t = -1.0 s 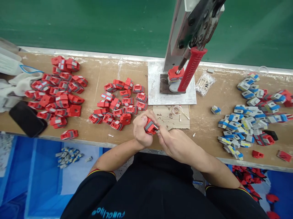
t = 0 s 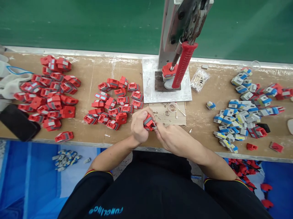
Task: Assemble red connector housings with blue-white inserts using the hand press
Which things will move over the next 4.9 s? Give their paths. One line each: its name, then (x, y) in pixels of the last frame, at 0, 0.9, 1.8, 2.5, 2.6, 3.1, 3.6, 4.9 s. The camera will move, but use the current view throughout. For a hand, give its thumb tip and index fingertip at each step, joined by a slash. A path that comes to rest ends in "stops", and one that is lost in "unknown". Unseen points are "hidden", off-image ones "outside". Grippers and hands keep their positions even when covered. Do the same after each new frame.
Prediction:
white-handled craft knife: (155, 125) (155, 126) (153, 125) (156, 127) (156, 127) (157, 126) (159, 130) (161, 126)
left hand: (147, 110)/(154, 123) (143, 112)/(154, 124) (135, 115)/(149, 123) (141, 115)/(152, 125) (142, 115)/(153, 126) (151, 111)/(155, 126) (158, 114)/(155, 128) (158, 112)/(155, 125)
right hand: (155, 131)/(157, 131) (154, 132)/(156, 131) (151, 131)/(152, 133) (154, 132)/(156, 129) (154, 133)/(156, 130) (157, 132)/(160, 131) (158, 133)/(163, 135) (162, 129)/(167, 130)

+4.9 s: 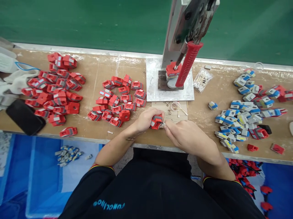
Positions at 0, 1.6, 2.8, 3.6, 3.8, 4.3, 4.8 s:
red connector housing: (157, 122) hidden (116, 107) (135, 99) stops
white-handled craft knife: (163, 124) (161, 128) (210, 102) (206, 95) (200, 91) (198, 95) (198, 93)
right hand: (164, 127)/(169, 129) (165, 130)/(171, 134) (209, 103)/(213, 108) (202, 97)/(201, 100) (203, 96)/(197, 97) (205, 100)/(198, 101) (200, 92)/(204, 98)

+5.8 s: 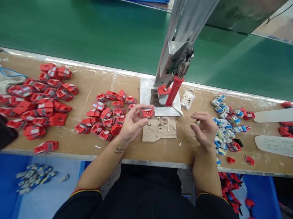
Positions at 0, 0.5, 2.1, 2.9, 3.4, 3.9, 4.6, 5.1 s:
red connector housing: (147, 113) (149, 115) (159, 122) (159, 125) (170, 143) (160, 133) (149, 100) (150, 100)
blue-white insert: hidden (200, 126) (167, 129) (162, 133) (174, 152) (165, 141) hidden hidden
red press lever: (174, 91) (174, 91) (174, 91) (174, 91) (174, 91) (174, 91) outside outside
left hand: (148, 118)/(147, 108) (154, 123)/(150, 111) (160, 129)/(162, 115) (165, 142)/(160, 117) (175, 160)/(175, 140) (164, 149)/(161, 128) (144, 107)/(149, 106) (148, 107)/(153, 103)
right hand: (190, 122)/(190, 117) (196, 127)/(196, 124) (163, 131)/(166, 127) (162, 140)/(162, 141) (186, 142)/(160, 137) (212, 143)/(185, 121) unknown

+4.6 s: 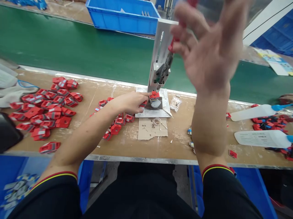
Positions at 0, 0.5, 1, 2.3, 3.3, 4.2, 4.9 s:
red connector housing: (143, 103) (144, 103) (129, 97) (154, 95) (155, 96) stops
red press lever: (182, 23) (181, 26) (181, 26) (187, 26) (173, 102) (173, 103) (177, 96)
assembled red and blue-white connector: (155, 96) (155, 95) (178, 85) (216, 93) stops
left hand: (139, 109)/(143, 109) (142, 109)/(146, 106) (133, 105)/(130, 94) (154, 101)/(155, 93) stops
right hand: outside/(198, 1) (154, 101)/(154, 94) (175, 87)/(175, 82) outside (151, 107)/(153, 105) (155, 120)/(162, 114) (159, 97)/(172, 108)

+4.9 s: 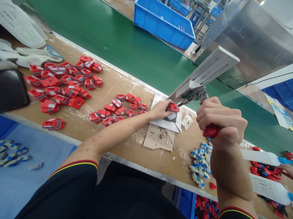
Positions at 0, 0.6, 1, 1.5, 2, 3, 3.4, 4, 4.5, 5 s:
red press lever: (208, 122) (203, 122) (193, 121) (181, 109) stops
red connector housing: (95, 117) (95, 117) (95, 117) (95, 117) (115, 118) (164, 121) (161, 122) (165, 134) (165, 134) (162, 129)
cotton swab: (171, 138) (171, 138) (171, 138) (171, 138) (171, 138) (166, 134) (168, 133) (174, 136) (175, 135) (169, 133)
left hand: (171, 113)/(174, 106) (171, 113)/(174, 106) (171, 113)/(174, 107) (168, 114)/(174, 108) (117, 113)/(121, 101) (167, 123)/(163, 118) (164, 128)/(163, 119) (166, 140)/(171, 132) (166, 140)/(170, 132) (164, 134)/(166, 128)
right hand: (231, 133)/(209, 136) (193, 132)/(195, 134) (175, 126)/(182, 131) (165, 115)/(173, 120) (226, 148)/(216, 143) (168, 134)/(166, 135) (171, 134)/(172, 136) (179, 136)/(181, 140) (179, 135)/(181, 139) (171, 133)/(172, 137)

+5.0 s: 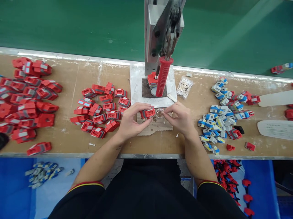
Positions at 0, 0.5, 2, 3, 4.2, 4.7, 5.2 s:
red connector housing: (148, 113) (150, 114) (147, 114) (144, 108) (148, 115) stops
cotton swab: (162, 112) (160, 118) (166, 114) (169, 119) hidden hidden hidden
blue-white insert: hidden hidden hidden (217, 124) (159, 117) (156, 118) (157, 122)
left hand: (152, 118)/(152, 110) (153, 118)/(156, 113) (152, 117)/(153, 112) (149, 115)/(146, 103) (154, 119)/(151, 111) (151, 120)/(147, 112) (159, 135)/(147, 116)
right hand: (163, 112)/(165, 117) (164, 117)/(170, 120) (166, 113)/(169, 117) (209, 125)/(211, 118) (157, 122)/(157, 109) (153, 124)/(155, 112) (152, 127)/(157, 117)

